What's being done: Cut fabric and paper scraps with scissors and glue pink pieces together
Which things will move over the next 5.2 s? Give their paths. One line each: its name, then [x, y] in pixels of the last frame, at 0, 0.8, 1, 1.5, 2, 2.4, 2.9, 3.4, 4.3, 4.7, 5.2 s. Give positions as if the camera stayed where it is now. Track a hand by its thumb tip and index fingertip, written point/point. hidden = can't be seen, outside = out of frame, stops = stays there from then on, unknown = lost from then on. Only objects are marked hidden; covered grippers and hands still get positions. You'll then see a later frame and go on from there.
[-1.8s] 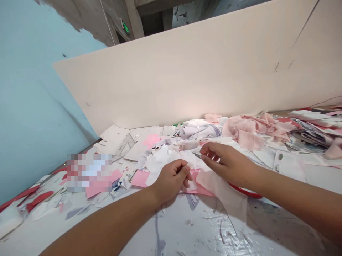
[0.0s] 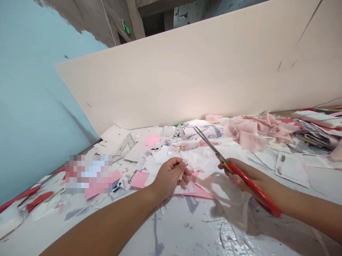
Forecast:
scissors with red and yellow handles: [226, 172] [224, 183] stops
small white fabric piece: [184, 169] [188, 170] [188, 171] [190, 172] [191, 172] stops
left hand: [187, 162]/[186, 170] [188, 167]/[189, 171] [190, 169]/[190, 174] [192, 175]/[193, 179] [192, 174]/[194, 181] [191, 174]/[195, 183] [194, 172]/[195, 183] stops

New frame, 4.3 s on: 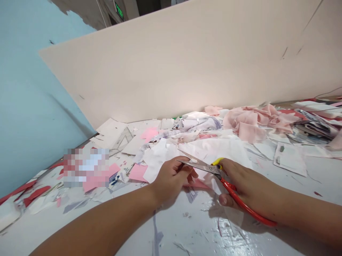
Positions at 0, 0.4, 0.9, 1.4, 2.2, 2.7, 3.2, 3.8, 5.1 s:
left hand: [194, 164]/[193, 172] [194, 165]/[194, 174] [193, 165]/[192, 173] [189, 166]/[190, 166] [193, 167]/[194, 171] [193, 165]/[194, 176] stops
right hand: [218, 194]/[222, 179] [218, 194]/[220, 178] [217, 186]/[225, 181] [218, 194]/[223, 181] [219, 201]/[220, 183] [218, 201]/[223, 186] [218, 200]/[224, 185] [216, 187]/[224, 184] [219, 184]/[226, 189]

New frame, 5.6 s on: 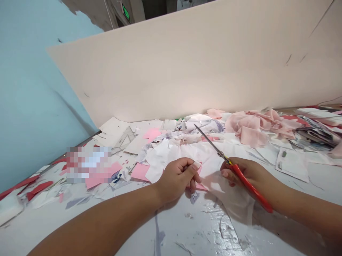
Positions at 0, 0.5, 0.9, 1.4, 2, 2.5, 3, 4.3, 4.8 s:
scissors with red and yellow handles: [230, 164] [214, 152] [227, 146] [227, 143] [207, 160] [222, 153] [221, 153] [228, 143] [233, 140]
small white fabric piece: [198, 167] [201, 171] [198, 165] [197, 168] [197, 178] [201, 173] [202, 177] [196, 176] [196, 175]
left hand: [198, 164]/[197, 175] [204, 169]/[204, 180] [199, 163]/[196, 166] [199, 172]/[195, 173] [201, 176]/[195, 165] [205, 164]/[199, 168] [203, 166]/[197, 173] stops
right hand: [219, 173]/[228, 179] [203, 169]/[208, 164] [208, 155]/[214, 157] [207, 153]/[215, 159] [205, 179]/[211, 175] [203, 165]/[215, 166] [202, 163]/[212, 167] [225, 144]/[216, 156] [223, 147]/[220, 150]

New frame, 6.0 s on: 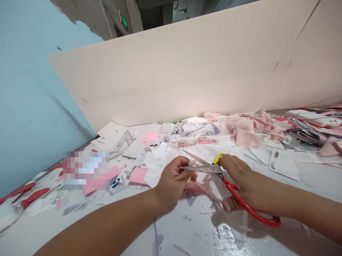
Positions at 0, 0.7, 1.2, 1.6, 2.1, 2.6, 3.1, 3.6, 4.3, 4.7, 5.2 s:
scissors with red and yellow handles: [223, 176] [223, 178] [223, 179] [222, 180] [222, 180] [222, 181] [222, 164] [213, 157] [215, 160] stops
left hand: [196, 167]/[191, 169] [199, 173]/[196, 171] [199, 172]/[196, 171] [201, 171]/[196, 173] [199, 171]/[195, 175] [199, 171]/[196, 174] [196, 165]/[193, 171] [200, 168]/[193, 163] [198, 175]/[196, 163] [199, 174]/[192, 164] [189, 162]/[186, 161]
right hand: [222, 201]/[220, 176] [224, 204]/[218, 178] [219, 199]/[218, 179] [216, 192]/[221, 187] [216, 191]/[224, 188] [218, 187]/[227, 188] [216, 171]/[229, 174] [218, 163]/[222, 162] [196, 161]/[203, 171] [199, 165]/[200, 168] [198, 163]/[204, 172]

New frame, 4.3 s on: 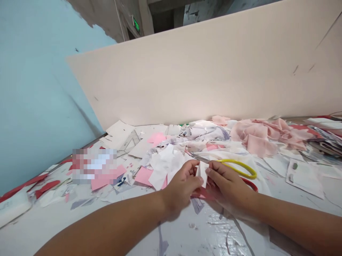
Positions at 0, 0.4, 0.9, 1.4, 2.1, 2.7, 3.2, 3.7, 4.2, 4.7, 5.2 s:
small white fabric piece: [203, 173] [205, 176] [203, 173] [208, 180] [195, 170] [195, 183] [204, 180] [206, 172] [186, 188] [188, 181] [188, 184]
pink rectangular paper piece: [108, 177] [108, 177] [108, 177] [108, 177] [108, 177] [108, 177] [110, 179] [111, 169] [215, 176] [210, 159] [207, 164]
left hand: [208, 182]/[205, 169] [208, 180]/[201, 169] [198, 166]/[194, 165] [206, 176]/[198, 166] [185, 152]/[182, 152] [112, 171]/[120, 164] [112, 175]/[116, 168] [111, 162]/[106, 158] [213, 163]/[209, 166] [191, 162]/[188, 162] [194, 164]/[188, 164]
right hand: [205, 166]/[212, 178] [208, 170]/[209, 174] [207, 169]/[213, 179] [209, 178]/[206, 185] [208, 164]/[213, 168] [206, 171]/[211, 180] [213, 161]/[211, 168] [214, 159]/[210, 165] [216, 159]/[213, 164] [214, 154]/[213, 155] [210, 158]/[212, 162]

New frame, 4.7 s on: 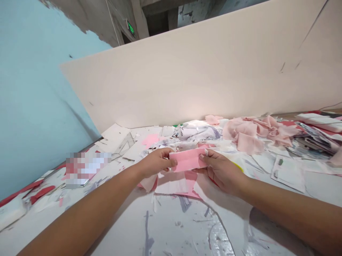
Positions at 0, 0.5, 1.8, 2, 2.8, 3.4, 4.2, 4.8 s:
small white fabric piece: [174, 181] [175, 184] [173, 184] [173, 185] [172, 183] [172, 183] [173, 185] [181, 184]
pink rectangular paper piece: [188, 159] [188, 164] [185, 166] [185, 167] [183, 165] [183, 165] [183, 168] [185, 168]
left hand: [178, 162]/[175, 162] [180, 164]/[176, 164] [178, 165]/[171, 166] [179, 166]/[172, 166] [175, 163]/[170, 163] [176, 163]/[169, 164] [175, 167]/[170, 166] [179, 170]/[176, 171]
right hand: [198, 154]/[197, 155] [195, 158]/[198, 162] [194, 161]/[198, 162] [194, 163]/[198, 163] [195, 162]/[202, 162] [196, 160]/[202, 162] [196, 160]/[201, 162] [197, 157]/[201, 161]

